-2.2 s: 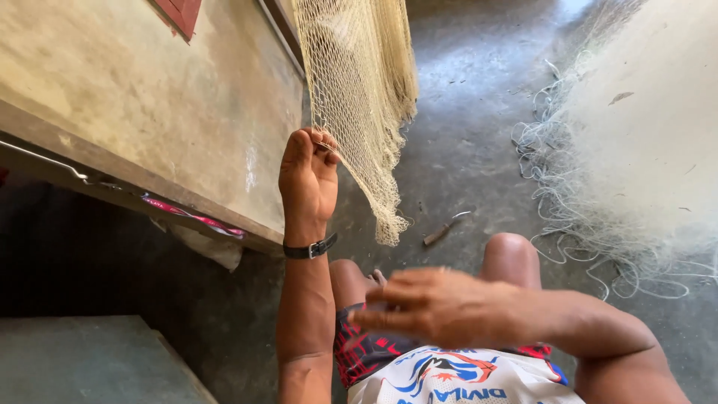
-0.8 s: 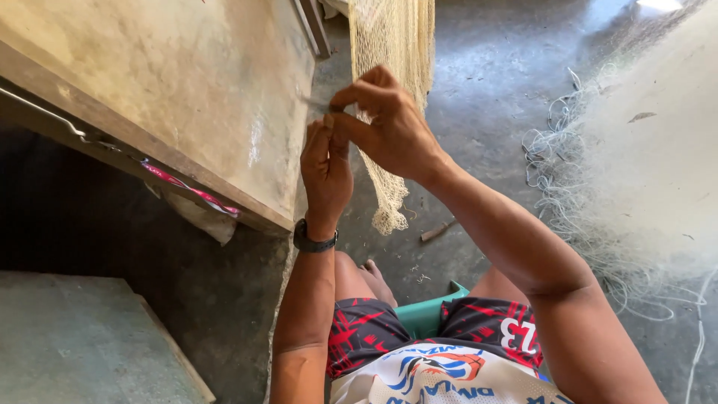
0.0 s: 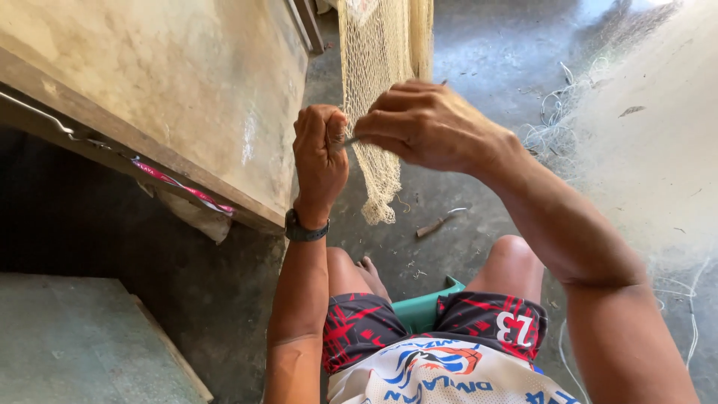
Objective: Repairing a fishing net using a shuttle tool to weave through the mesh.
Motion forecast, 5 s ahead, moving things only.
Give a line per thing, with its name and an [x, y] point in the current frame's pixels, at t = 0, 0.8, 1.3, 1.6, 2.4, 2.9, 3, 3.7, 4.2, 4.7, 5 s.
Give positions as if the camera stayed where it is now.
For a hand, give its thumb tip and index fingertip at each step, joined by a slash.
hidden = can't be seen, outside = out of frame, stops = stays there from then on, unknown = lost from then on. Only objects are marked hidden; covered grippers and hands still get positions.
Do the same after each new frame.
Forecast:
beige fishing net: [381, 67] [387, 63] [388, 54] [387, 53] [390, 45] [388, 46] [387, 46] [408, 65] [419, 77] [415, 85] [415, 85]
netting shuttle with twine: [361, 138] [389, 199] [361, 106] [360, 105] [363, 108] [358, 107] [358, 107] [366, 154] [424, 207] [385, 304] [377, 323]
left hand: [337, 117]/[343, 126] [317, 108]/[327, 129] [313, 108]/[331, 127] [312, 108]/[331, 126] [311, 107]/[330, 127] [312, 109]/[332, 123] [312, 109]/[333, 120] [343, 114]/[355, 133] [348, 100]/[356, 124] [346, 98]/[354, 115] [349, 94]/[355, 116]
right hand: [362, 140]/[358, 135] [397, 180]/[378, 183] [371, 109]/[362, 101] [370, 108]/[360, 100] [373, 110]/[364, 99] [368, 109]/[356, 96] [366, 109]/[353, 95] [347, 223]/[342, 224] [419, 222]/[413, 207] [388, 305]/[377, 299] [381, 319]/[372, 314]

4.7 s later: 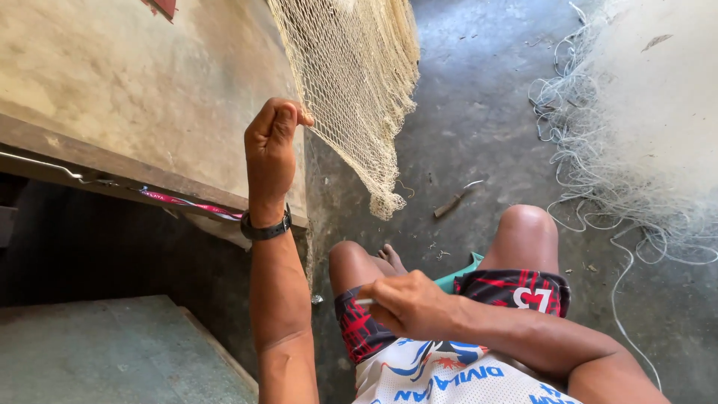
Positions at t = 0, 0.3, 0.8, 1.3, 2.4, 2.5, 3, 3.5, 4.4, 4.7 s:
beige fishing net: [357, 79] [358, 79] [354, 83] [375, 80] [340, 66] [335, 65] [331, 60] [330, 107] [330, 75] [323, 91]
netting shuttle with twine: [370, 302] [367, 320] [354, 349] [316, 378] [320, 114] [316, 113] [283, 113] [288, 56] [306, 190] [370, 32]
left hand: [288, 107]/[304, 121] [290, 103]/[305, 122] [288, 99]/[295, 122] [335, 130]/[336, 119] [268, 121]/[283, 120] [267, 122]/[282, 121] [266, 126]/[283, 127] [275, 122]/[293, 127] [267, 121]/[284, 129] [252, 114]/[270, 128]
right hand: [374, 302]/[362, 298] [370, 316]/[360, 312] [356, 329]/[362, 330] [319, 375]/[326, 358] [330, 117]/[329, 113] [325, 116]/[323, 113] [305, 110]/[290, 102] [294, 63]/[284, 55] [317, 193]/[288, 178] [384, 32]/[384, 22]

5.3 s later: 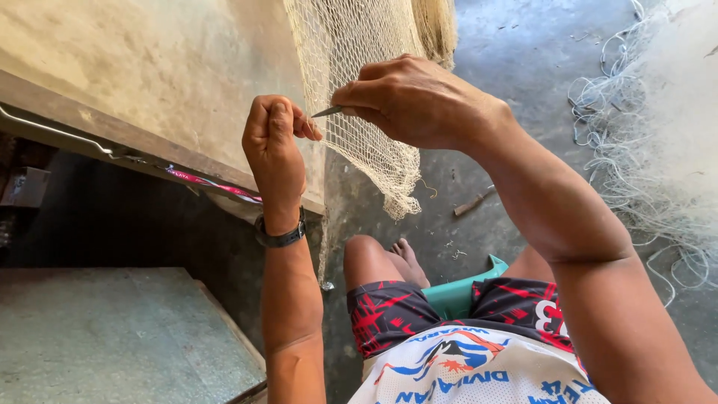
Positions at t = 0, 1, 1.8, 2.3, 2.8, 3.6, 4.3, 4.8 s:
beige fishing net: [365, 54] [369, 76] [354, 49] [357, 52] [364, 54] [379, 79] [390, 72] [377, 75]
netting shuttle with twine: [334, 110] hidden [326, 108] [319, 117] [313, 122] [355, 187] [389, 239] [383, 284]
left hand: [279, 104]/[296, 119] [278, 104]/[293, 120] [277, 106]/[291, 123] [273, 103]/[291, 121] [269, 103]/[288, 118] [292, 98]/[308, 117] [297, 100]/[306, 109] [299, 90]/[304, 97]
right hand: [343, 112]/[332, 102] [404, 181]/[381, 185] [335, 108]/[341, 108] [330, 117]/[314, 110] [324, 124]/[304, 111] [414, 283]/[404, 291] [373, 249]/[369, 245] [364, 293]/[358, 292]

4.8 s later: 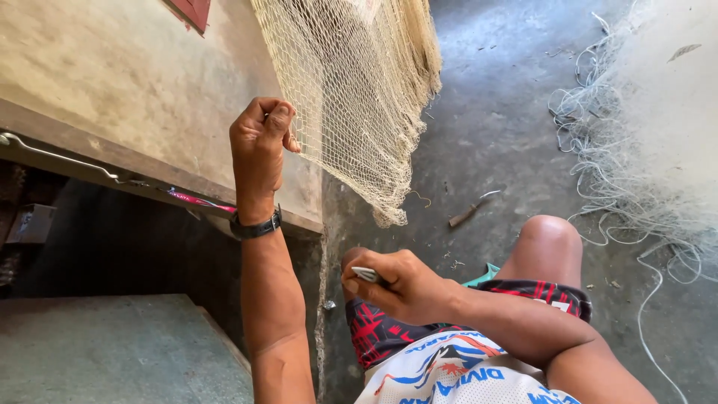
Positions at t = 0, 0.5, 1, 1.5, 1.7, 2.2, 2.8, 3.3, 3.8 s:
beige fishing net: [353, 90] [355, 69] [357, 15] [366, 74] [367, 88] [375, 92] [366, 83] [344, 106] [321, 107]
netting shuttle with twine: [367, 274] [341, 306] [371, 284] [323, 312] [319, 308] [290, 336] [356, 364] [426, 270] [370, 143]
left hand: [285, 106]/[290, 112] [280, 104]/[281, 115] [295, 113]/[294, 112] [332, 118]/[328, 115] [339, 125]/[331, 120] [327, 135]/[321, 125] [302, 119]/[303, 117] [269, 132]/[268, 132] [243, 143]/[248, 145]
right hand: [350, 283]/[343, 283] [347, 305]/[345, 297] [356, 293]/[353, 288] [326, 314]/[311, 306] [329, 308]/[316, 297] [307, 330]/[296, 314] [346, 354]/[329, 338] [405, 265]/[397, 263] [347, 145]/[342, 139]

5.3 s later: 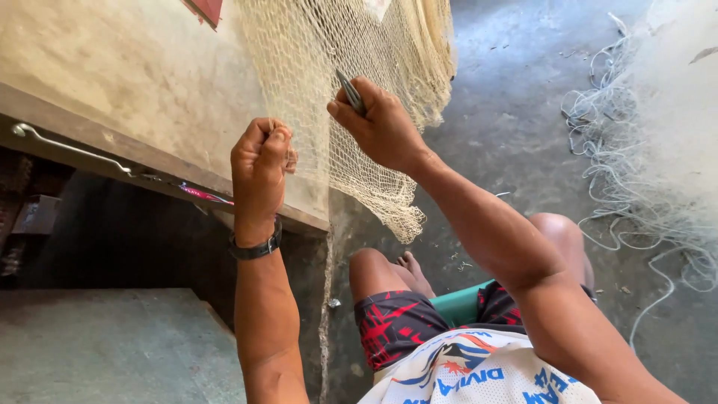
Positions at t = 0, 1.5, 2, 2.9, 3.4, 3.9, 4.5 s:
beige fishing net: [348, 79] [380, 85] [398, 68] [387, 90] [400, 128] [373, 148] [313, 146]
netting shuttle with twine: [352, 94] [335, 340] [325, 331] [447, 319] [497, 324] stops
curved knife with wooden handle: [500, 195] [500, 195] [500, 195] [500, 195] [500, 195] [500, 195] [487, 162]
left hand: [280, 131]/[288, 136] [336, 136]/[324, 128] [311, 123]/[317, 129] [299, 114]/[301, 119] [336, 112]/[339, 127] [272, 185]/[268, 193] [426, 202]/[427, 214]
right hand: [333, 109]/[344, 110] [353, 338]/[317, 295] [348, 303]/[320, 273] [518, 342]/[441, 349] [621, 161]/[613, 154] [500, 222]/[498, 227] [486, 213]/[499, 214]

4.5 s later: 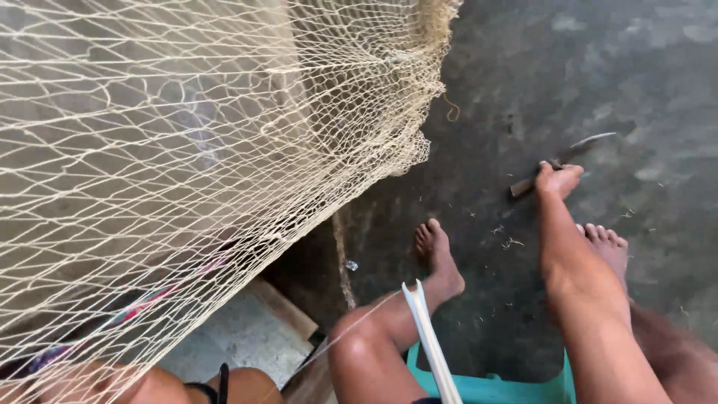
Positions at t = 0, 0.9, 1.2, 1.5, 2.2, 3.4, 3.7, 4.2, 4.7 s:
beige fishing net: [224, 146] hidden hidden hidden hidden hidden hidden outside [199, 224]
curved knife with wooden handle: [558, 164] outside hidden outside outside hidden outside outside [687, 276]
right hand: [543, 161]/[565, 166] outside unknown

